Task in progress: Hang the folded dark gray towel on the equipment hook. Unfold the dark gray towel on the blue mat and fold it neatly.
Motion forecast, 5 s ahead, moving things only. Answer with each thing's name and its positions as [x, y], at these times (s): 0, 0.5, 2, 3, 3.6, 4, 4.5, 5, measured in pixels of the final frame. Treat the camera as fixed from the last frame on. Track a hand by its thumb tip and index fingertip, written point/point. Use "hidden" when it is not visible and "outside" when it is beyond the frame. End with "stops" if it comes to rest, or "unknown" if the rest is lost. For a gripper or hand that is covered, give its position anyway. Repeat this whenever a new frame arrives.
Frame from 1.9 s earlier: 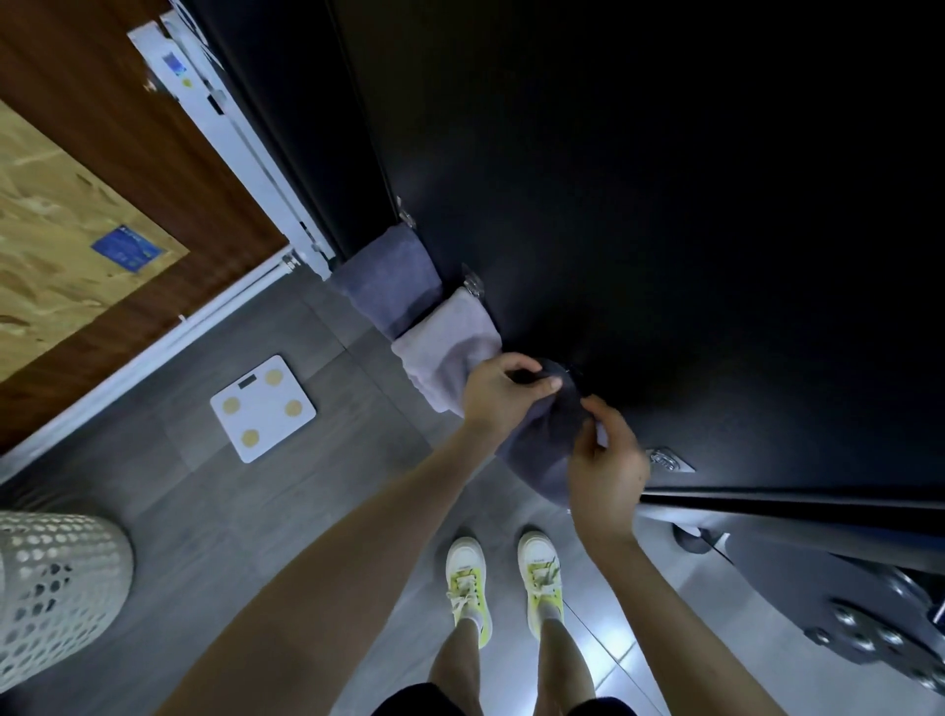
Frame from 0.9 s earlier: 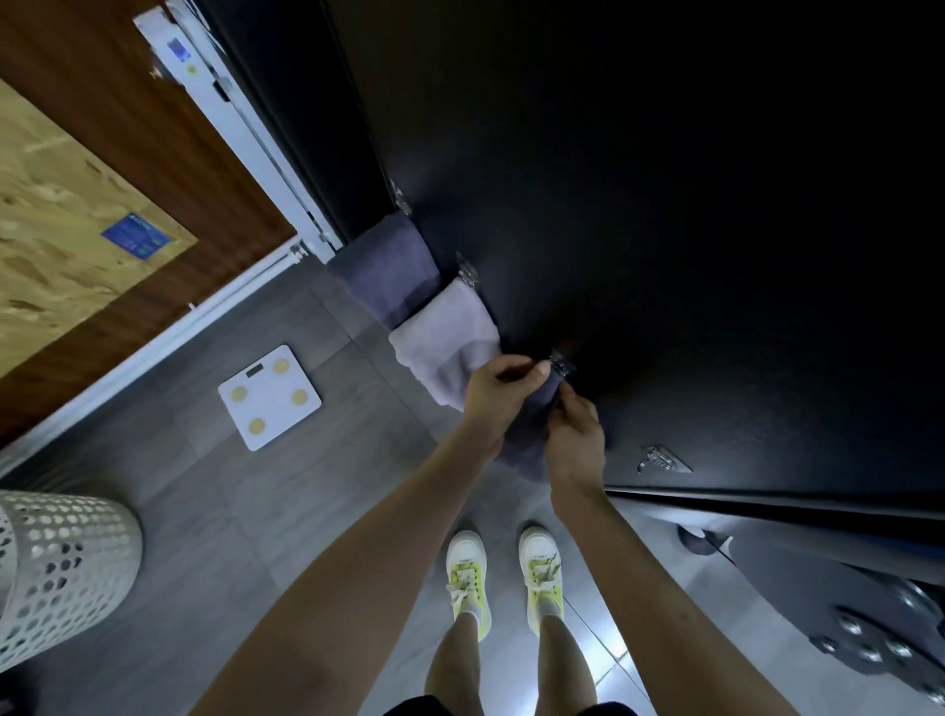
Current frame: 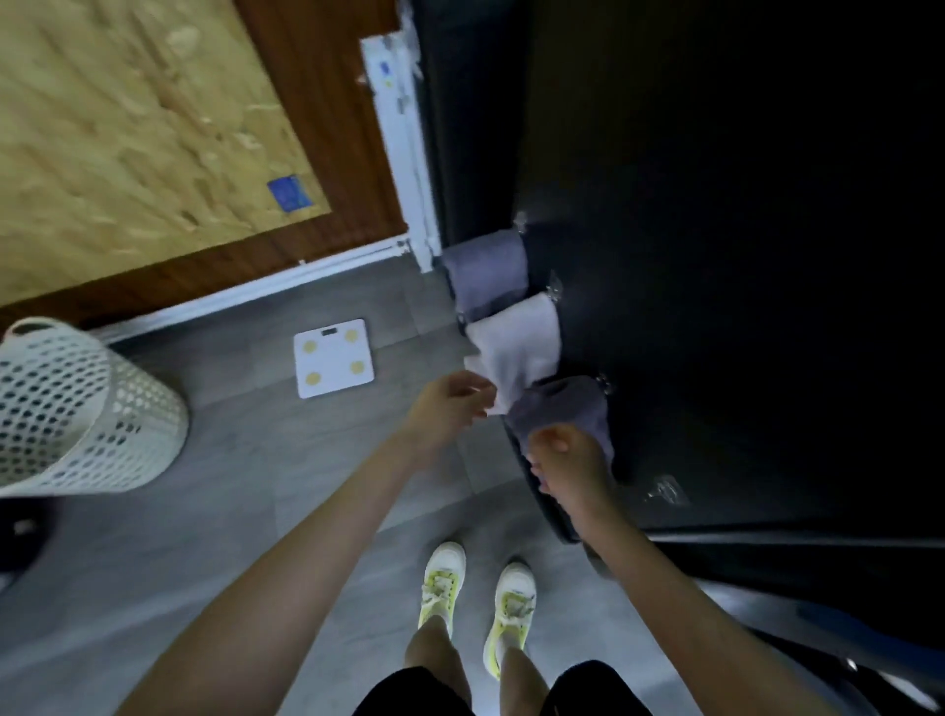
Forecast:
left hand: [490, 397]/[494, 394] outside unknown
right hand: [531, 434]/[527, 445] outside outside unknown

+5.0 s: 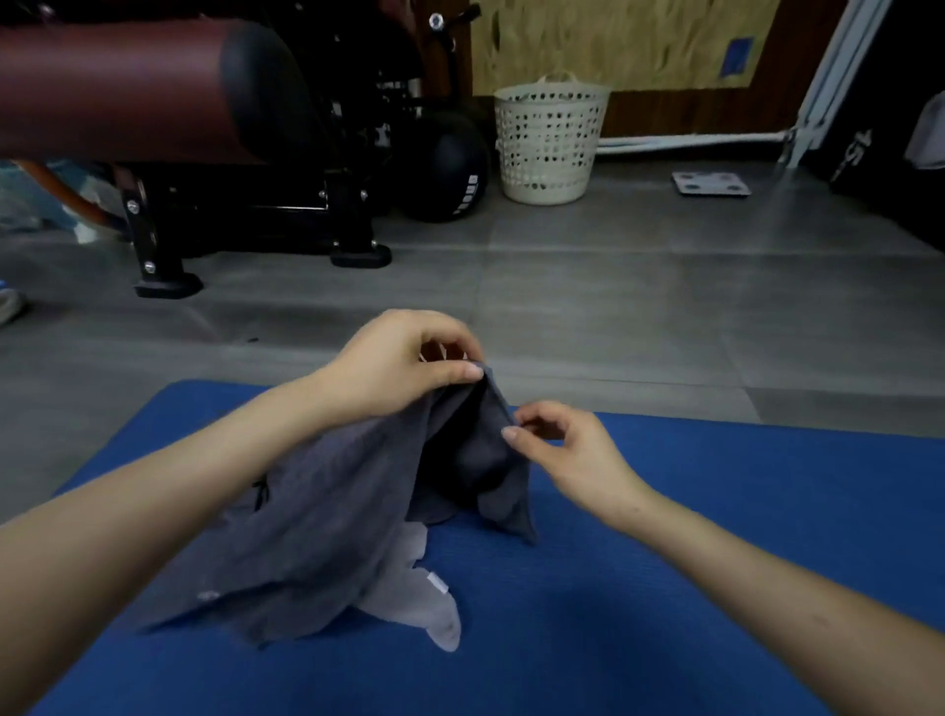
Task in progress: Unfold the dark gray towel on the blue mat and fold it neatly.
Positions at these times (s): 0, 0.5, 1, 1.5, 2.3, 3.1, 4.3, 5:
dark gray towel: [369, 495] [848, 455] [884, 599] [872, 604] [905, 385] [884, 593] [852, 553] [852, 611]
left hand: [481, 371]/[482, 369] outside outside outside outside outside [638, 503]/[639, 490] [596, 579]/[591, 573]
right hand: [501, 431]/[504, 432] outside outside outside outside outside [861, 589]/[850, 596] [743, 535]/[730, 519]

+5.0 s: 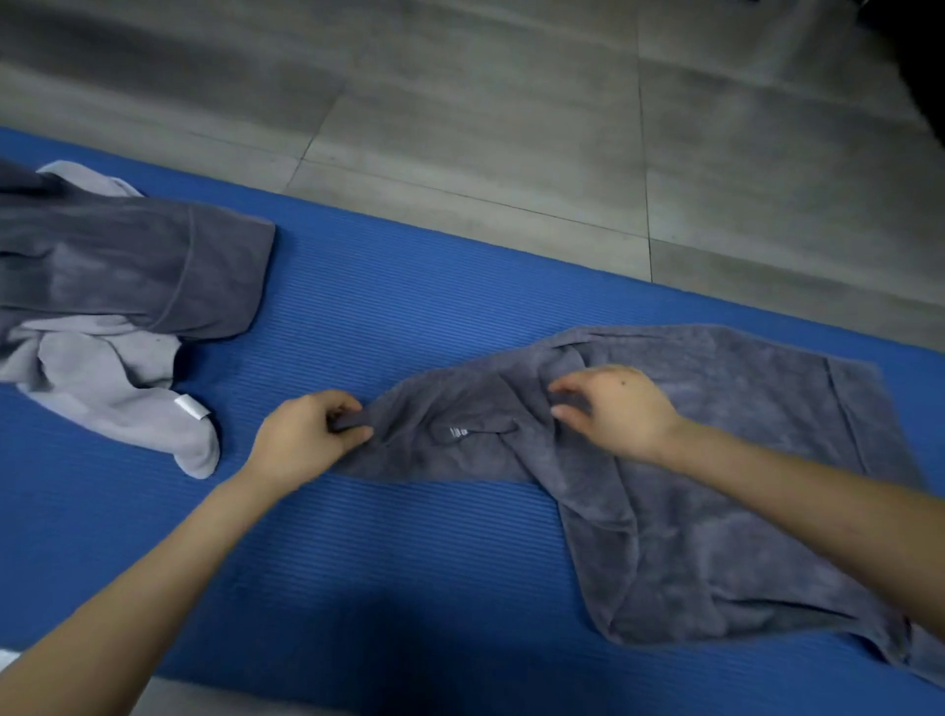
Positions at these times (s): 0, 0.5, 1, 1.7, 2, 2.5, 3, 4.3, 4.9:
dark gray towel: [650, 472] [593, 442] [632, 456] [604, 483] [599, 434] [589, 431] [614, 385] [609, 365] [599, 420]
left hand: [371, 425]/[365, 418] [358, 367]/[359, 357] [364, 398]/[379, 396] [440, 383]/[436, 365] [407, 340]/[397, 330] [425, 472]/[404, 444] [414, 274]/[400, 269] [330, 299]/[326, 300] [360, 555]/[400, 503]
right hand: [548, 395]/[547, 376] [520, 345]/[523, 342] [609, 438]/[604, 434] [524, 353]/[532, 349] [536, 258]/[527, 251] [557, 406]/[550, 378] [626, 305]/[626, 293] [623, 401]/[606, 389] [538, 514]/[534, 495]

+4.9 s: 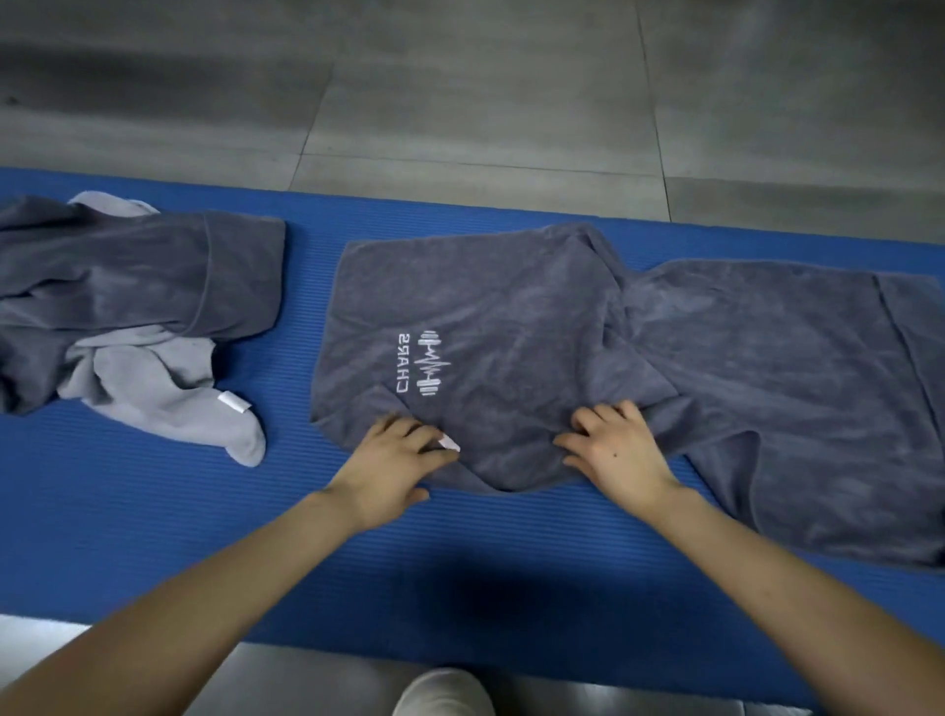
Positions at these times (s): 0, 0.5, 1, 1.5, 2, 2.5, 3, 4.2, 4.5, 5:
dark gray towel: [628, 369] [605, 407] [601, 400] [650, 423] [726, 430] [711, 412] [707, 415] [730, 405] [752, 403] [762, 417]
left hand: [407, 524]/[439, 473] [413, 482]/[419, 459] [667, 439]/[667, 415] [781, 456]/[787, 431] [881, 459]/[881, 430] [871, 413]/[855, 372] [866, 397]/[835, 357] [935, 539]/[905, 498] [923, 511]/[924, 473] [528, 460]/[512, 454]
right hand: [576, 470]/[570, 451] [533, 504]/[526, 509] [857, 614]/[800, 575] outside outside outside [943, 311]/outside outside outside [663, 542]/[656, 522]

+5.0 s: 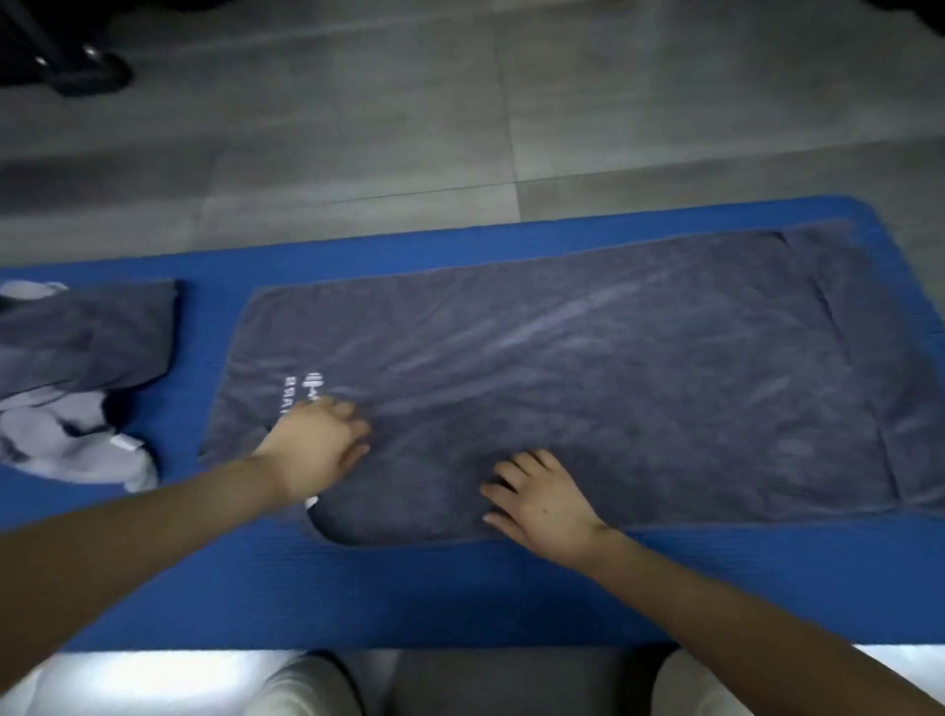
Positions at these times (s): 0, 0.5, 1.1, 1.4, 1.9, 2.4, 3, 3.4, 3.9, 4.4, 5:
dark gray towel: [569, 384] [537, 397] [488, 404] [436, 398] [378, 406] [383, 399] [598, 414] [773, 404] [714, 407] [711, 397] [770, 380]
left hand: [357, 454]/[345, 451] [306, 492]/[281, 482] [185, 525]/[177, 527] [197, 507]/[183, 507] [185, 486]/[181, 489] [170, 446]/[170, 455] [407, 369]/[397, 371] [798, 340]/[793, 337] [765, 334]/[747, 342] [797, 311]/[776, 292] [861, 173]/[845, 170]
right hand: [488, 509]/[494, 494] [478, 554]/[464, 546] [341, 420]/[340, 411] [275, 348]/[281, 330] [255, 289]/[270, 270] [298, 258]/[313, 255] [649, 316]/[656, 302] [836, 206]/[855, 181] [897, 410]/[896, 424] [847, 483]/[854, 483] outside

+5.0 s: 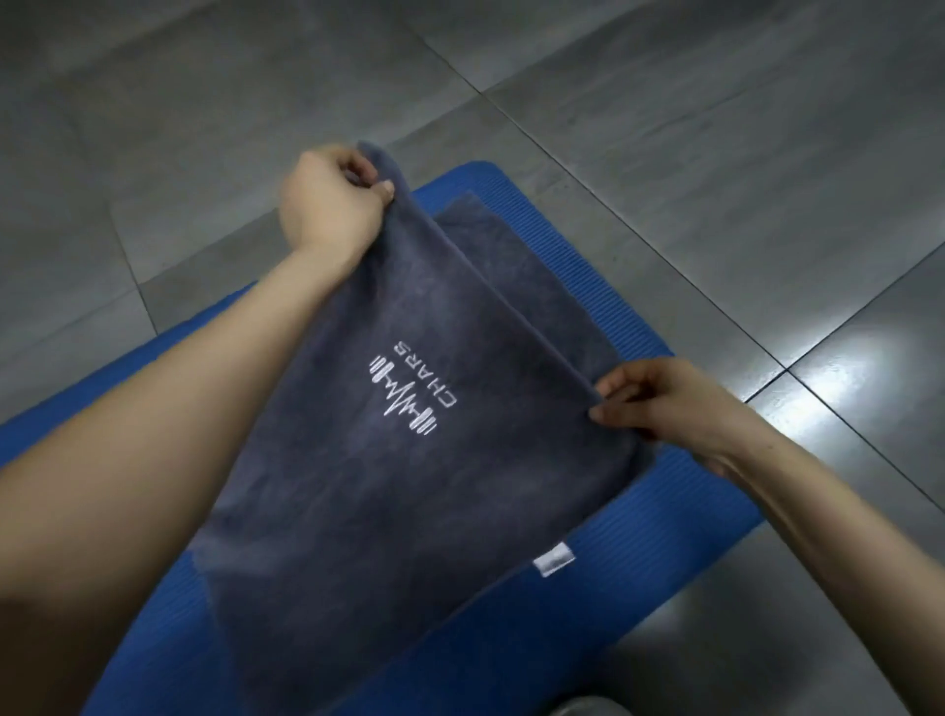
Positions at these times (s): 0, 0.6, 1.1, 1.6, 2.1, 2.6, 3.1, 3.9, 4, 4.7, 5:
dark gray towel: [399, 450] [424, 430] [414, 420] [417, 423] [425, 414] [398, 400] [404, 418] [396, 437] [377, 461] [322, 475] [333, 471]
left hand: [387, 178]/[376, 178] [464, 228]/[462, 210] [284, 343]/[293, 331] [259, 331]/[255, 333] [240, 322]/[226, 321] [414, 501]/[422, 477] [413, 564]/[406, 514] [358, 564]/[363, 541] [310, 549]/[320, 533] [300, 574]/[300, 565] [326, 547]/[318, 545]
right hand: [585, 418]/[591, 409] [631, 384]/[636, 383] [480, 322]/[490, 301] [461, 218]/[463, 202] [453, 206]/[460, 189] [553, 427]/[552, 392] [618, 444]/[620, 406] [635, 405]/[640, 376] [569, 400]/[564, 357] [319, 495]/[328, 478] [262, 420]/[283, 388]

